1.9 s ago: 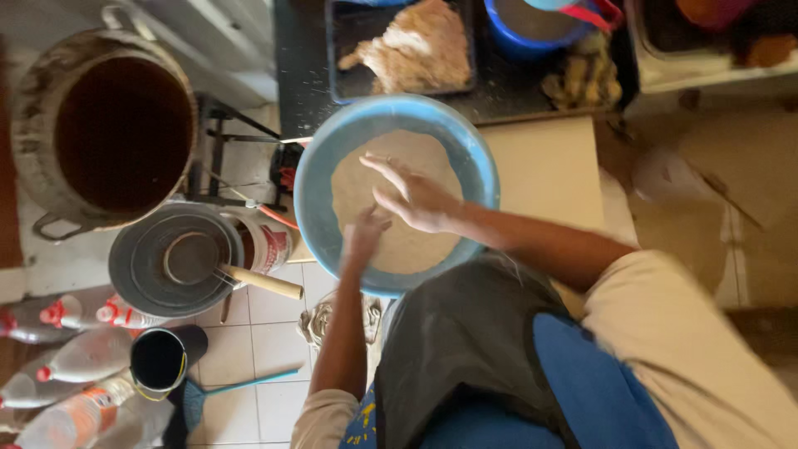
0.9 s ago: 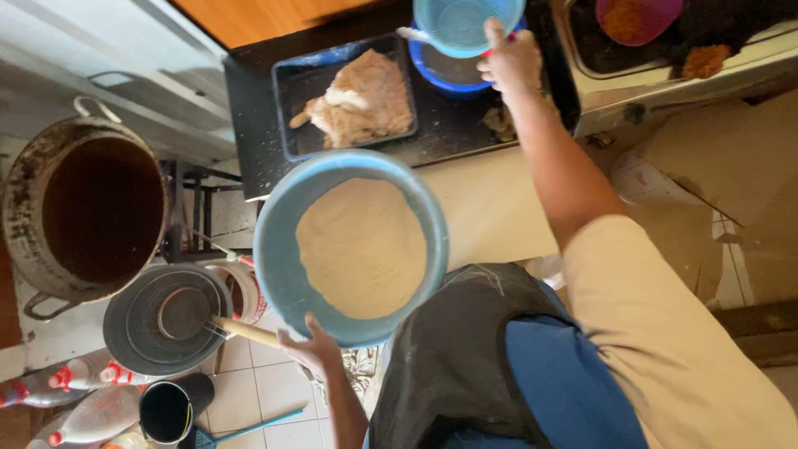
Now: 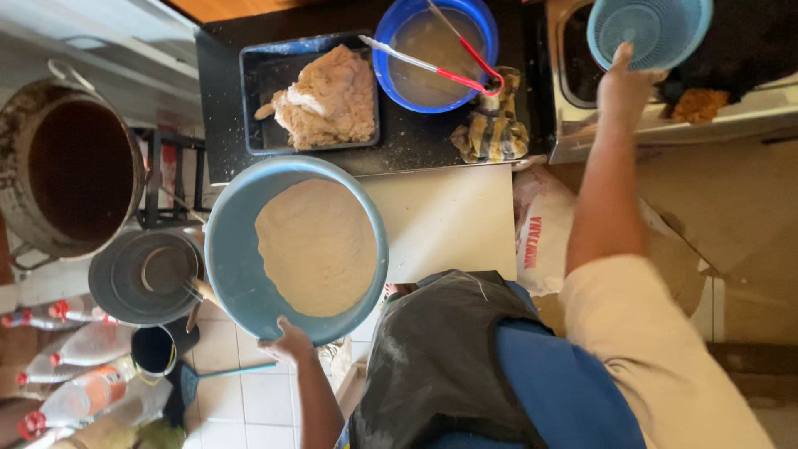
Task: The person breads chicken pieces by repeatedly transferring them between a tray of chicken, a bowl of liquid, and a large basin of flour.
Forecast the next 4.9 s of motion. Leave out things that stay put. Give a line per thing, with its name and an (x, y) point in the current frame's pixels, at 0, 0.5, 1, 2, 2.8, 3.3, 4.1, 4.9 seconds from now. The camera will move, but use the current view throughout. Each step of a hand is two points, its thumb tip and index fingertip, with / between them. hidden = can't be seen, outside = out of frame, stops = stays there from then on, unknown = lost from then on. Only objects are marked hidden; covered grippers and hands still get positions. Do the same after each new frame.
large light blue flour basin: (297, 251) (292, 255) (291, 254) (282, 256) (287, 252) (294, 252) (307, 245) (311, 244)
light blue plastic strainer basket: (648, 24) (629, 34) stops
red-handled metal tongs: (451, 62) (428, 52) (456, 67) (439, 56) (457, 70) (457, 70) (457, 70) (496, 233)
dark blue bowl of liquid: (435, 52) (435, 52) (435, 52) (435, 52) (429, 73) (431, 136) (470, 217) (463, 220)
left hand: (278, 316)/(258, 339) (277, 319)/(257, 340) (270, 319)/(247, 342) (260, 323)/(241, 342) (264, 326)/(243, 350) (269, 334)/(246, 356) (267, 332)/(246, 341) (265, 330)/(245, 337)
right hand: (628, 46)/(661, 63) (445, 75)/(461, 29) (475, 75)/(491, 65) (432, 77)/(448, 57) (432, 113)/(432, 107) (444, 183)/(448, 174) (489, 262)/(487, 263) (491, 260)/(513, 236)

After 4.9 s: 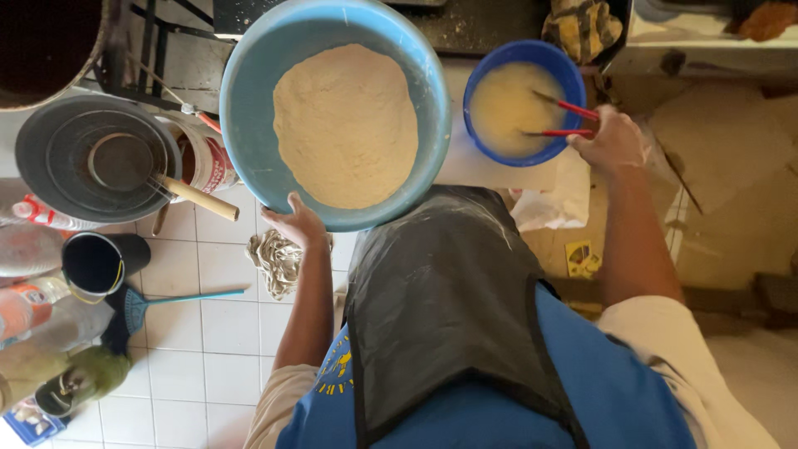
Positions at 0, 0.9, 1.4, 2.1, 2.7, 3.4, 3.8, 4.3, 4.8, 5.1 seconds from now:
red-handled metal tongs: (569, 120) (571, 104) (569, 80) stops
floured chicken piece: hidden outside outside (482, 2) (520, 5) (506, 23) (541, 90) (544, 121) (529, 118) (528, 110)
floured chicken piece: hidden hidden hidden outside outside (476, 3) hidden hidden hidden hidden
left hand: (292, 194)/(265, 201) outside outside outside outside (479, 26)/(471, 13) (474, 115)/(471, 112) (457, 131)/(453, 127) (435, 140)/(431, 138) (425, 142)/(420, 139)
right hand: (569, 142)/(595, 120) (585, 123)/(593, 97) (569, 41)/(597, 1) (493, 1)/outside outside (504, 26)/(501, 12) (560, 99)/(556, 59) (566, 121)/(548, 97) (546, 110)/(528, 94) (535, 111)/(524, 99)

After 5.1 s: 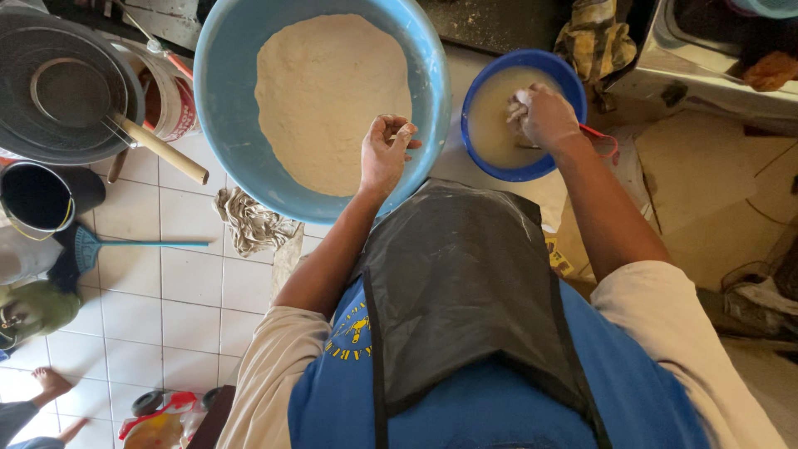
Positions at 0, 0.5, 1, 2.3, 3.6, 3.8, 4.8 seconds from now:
floured chicken piece: (519, 112) (512, 110) (522, 103) (536, 112) (544, 121) (548, 127) (555, 112)
small floured chicken piece: hidden hidden hidden outside (497, 87) (497, 97) (500, 104)
left hand: (409, 127)/(404, 123) (401, 115)/(398, 111) outside outside (493, 93)/(494, 81) (498, 99)/(494, 88) (501, 107)/(497, 91)
right hand: (524, 115)/(517, 100) (514, 113)/(512, 97) (531, 109)/(539, 85) (547, 119)/(560, 98) (561, 138)/(572, 112) (564, 139)/(574, 115) (579, 124)/(580, 102)

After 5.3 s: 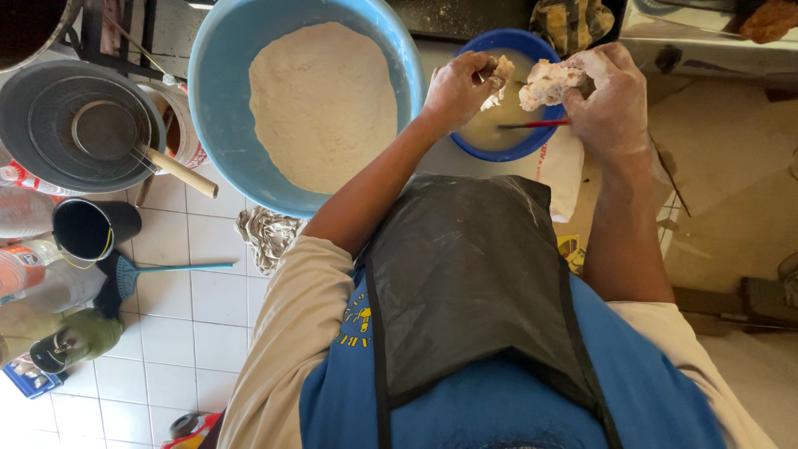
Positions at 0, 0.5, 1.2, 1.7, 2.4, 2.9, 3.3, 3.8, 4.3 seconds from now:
floured chicken piece: (549, 84) (536, 85) (539, 91) (542, 89) (452, 55) (322, 134) stops
small floured chicken piece: (497, 81) (500, 84) (484, 94) (489, 93) (476, 123) (484, 113) (490, 104) (496, 101) (497, 101)
left hand: (500, 79)/(492, 67) (500, 83)/(493, 67) (485, 100)/(479, 83) (489, 96)/(486, 84) (480, 122)/(475, 121) (488, 121)/(491, 116) (495, 114)/(497, 110) (490, 110)/(495, 99) (490, 110)/(497, 99)
right hand: (573, 91)/(571, 68) (562, 89)/(565, 71) (558, 93)/(561, 70) (558, 89)/(560, 66) (452, 61)/(444, 45) (325, 67)/(326, 52) outside outside outside

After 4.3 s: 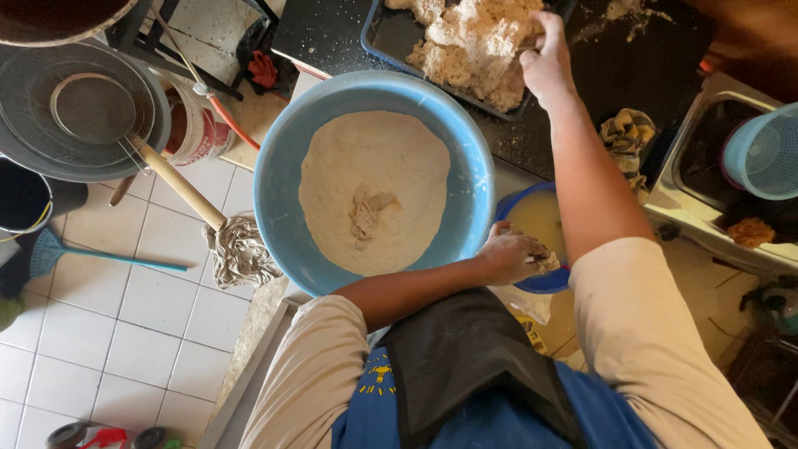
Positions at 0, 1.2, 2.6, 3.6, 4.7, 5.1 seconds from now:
small floured chicken piece: (546, 261) (541, 254) (528, 254) (516, 249) (541, 222) (557, 221)
floured chicken piece: (514, 32) (514, 10) (597, 157) (555, 226) (585, 265) (592, 263)
left hand: (539, 267)/(545, 256) (536, 258)/(540, 247) (526, 263)/(528, 252) (518, 258)/(518, 244) (547, 224)/(548, 211) (567, 223)/(569, 211)
right hand: (524, 63)/(529, 23) (534, 8)/(530, 17) (626, 167)/(636, 145) (555, 236)/(551, 224) (591, 273)/(603, 259) (601, 271)/(612, 261)

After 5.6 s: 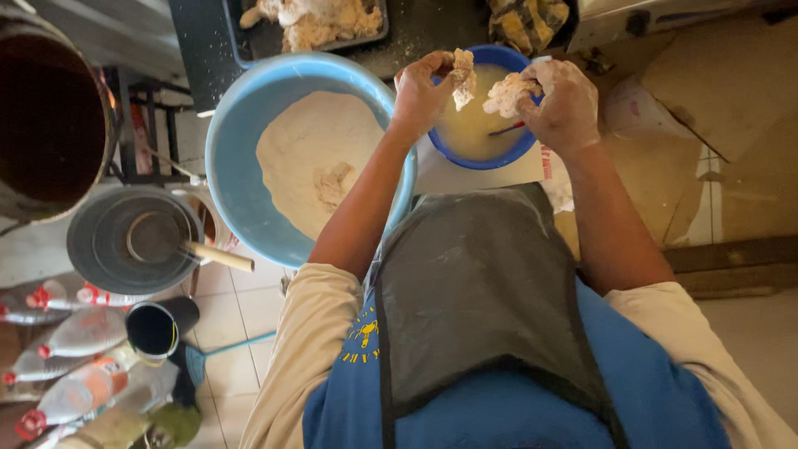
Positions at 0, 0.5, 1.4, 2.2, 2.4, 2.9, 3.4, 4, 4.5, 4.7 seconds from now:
small floured chicken piece: (463, 79) (449, 87) (442, 106) (414, 121) (330, 139) (308, 166) stops
floured chicken piece: (509, 95) (496, 99) (472, 112) (468, 109) (466, 105) (454, 97) (450, 110) (453, 101) stops
floured chicken piece: hidden hidden hidden hidden hidden hidden (262, 12) outside (271, 2) outside
left hand: (462, 72)/(458, 63) (446, 82)/(442, 73) (436, 109)/(428, 97) (395, 126)/(393, 116) (309, 153)/(306, 140) (270, 125)/(265, 127) (313, 7)/outside outside (279, 27)/(267, 13) (273, 10)/(267, 8)
right hand: (521, 94)/(526, 78) (508, 102)/(509, 83) (489, 109)/(488, 97) (488, 102)/(486, 92) (485, 97)/(483, 90) (475, 98)/(475, 87) (471, 111)/(472, 95) stops

